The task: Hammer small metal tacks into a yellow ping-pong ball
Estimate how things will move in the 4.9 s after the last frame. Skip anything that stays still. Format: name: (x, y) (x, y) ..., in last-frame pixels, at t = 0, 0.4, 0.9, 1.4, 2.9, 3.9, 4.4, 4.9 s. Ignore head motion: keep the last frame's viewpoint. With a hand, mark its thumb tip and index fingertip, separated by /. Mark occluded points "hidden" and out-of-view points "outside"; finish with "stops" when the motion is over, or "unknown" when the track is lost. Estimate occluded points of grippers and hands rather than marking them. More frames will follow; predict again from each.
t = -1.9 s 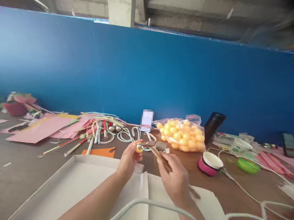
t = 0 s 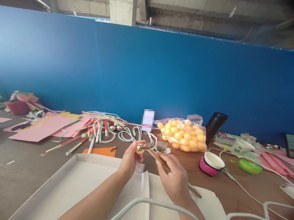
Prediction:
wooden-handled hammer: (164, 164) (162, 163) (163, 163) (166, 162) (157, 171) stops
left hand: (136, 142)/(144, 141) (136, 143)/(144, 142) (136, 143)/(143, 142) (136, 142)/(143, 142) (137, 143)/(144, 144) (140, 144)/(146, 147) stops
right hand: (161, 162)/(158, 154) (162, 162)/(158, 154) (161, 162)/(158, 154) (163, 161)/(161, 153) (162, 164)/(159, 161) (161, 149)/(159, 153) stops

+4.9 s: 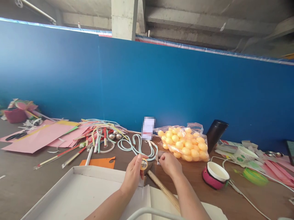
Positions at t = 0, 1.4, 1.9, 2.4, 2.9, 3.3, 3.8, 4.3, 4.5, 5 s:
yellow ping-pong ball with tacks: (144, 164) (144, 165) (144, 165) (144, 165) (148, 164) (151, 167) (152, 171) (151, 171) (152, 173) (158, 165)
left hand: (141, 155)/(148, 157) (142, 155)/(148, 158) (141, 155)/(147, 158) (141, 155)/(148, 158) (146, 157)/(150, 158) (150, 164)/(153, 159) (151, 165)/(154, 162) (148, 162)/(149, 162) (148, 161)/(148, 163) (150, 161)/(148, 164)
right hand: (163, 159)/(161, 163) (164, 158)/(161, 158) (164, 162)/(160, 159) (162, 175)/(159, 177) (156, 160)/(152, 161) (156, 161)/(155, 162) (155, 162)/(153, 162) (155, 164)/(150, 160) (154, 170)/(149, 160) (162, 160)/(159, 155)

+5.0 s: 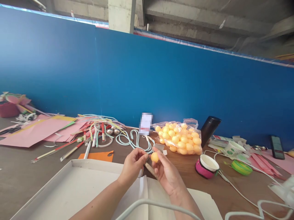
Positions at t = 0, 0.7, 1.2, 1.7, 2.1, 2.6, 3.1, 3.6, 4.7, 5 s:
right hand: (159, 152)/(156, 148) (156, 153)/(152, 153) (155, 154)/(151, 152) stops

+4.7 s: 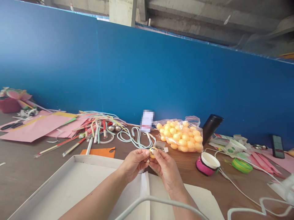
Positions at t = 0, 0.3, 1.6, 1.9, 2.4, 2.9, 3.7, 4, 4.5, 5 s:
yellow ping-pong ball with tacks: (153, 153) (153, 153) (153, 153) (153, 153) (153, 153) (153, 153) (151, 152) (152, 151) (149, 150) (147, 147)
left hand: (149, 152)/(150, 155) (149, 152)/(151, 154) (150, 152)/(150, 156) (150, 152)/(150, 156) (149, 151)/(149, 154) (148, 149)/(153, 152) (150, 152)/(153, 153) (149, 150)/(154, 153) (149, 152)/(151, 145) (144, 146)/(146, 141)
right hand: (156, 150)/(151, 149) (155, 150)/(151, 149) (156, 149)/(150, 148) (156, 149)/(151, 148) (155, 150)/(150, 150) (157, 150)/(152, 148) (156, 151)/(151, 146) (158, 150)/(152, 146) (158, 160)/(158, 151) (159, 171)/(157, 169)

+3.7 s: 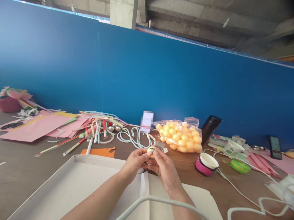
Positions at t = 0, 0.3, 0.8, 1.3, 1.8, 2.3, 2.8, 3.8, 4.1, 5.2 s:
yellow ping-pong ball with tacks: (151, 152) (152, 151) (149, 150) (147, 147) (143, 145) stops
wooden-handled hammer: hidden hidden (158, 174) (158, 171) (170, 158) (168, 162) (165, 162) stops
left hand: (150, 152)/(153, 153) (149, 150)/(154, 153) (149, 152)/(151, 146) (143, 146)/(146, 141) (140, 144)/(142, 141) (140, 145)/(142, 144) stops
right hand: (156, 151)/(151, 146) (157, 150)/(152, 146) (157, 160)/(158, 152) (158, 171)/(156, 169) (168, 158)/(169, 153) (165, 162)/(166, 155) (163, 162)/(163, 156) stops

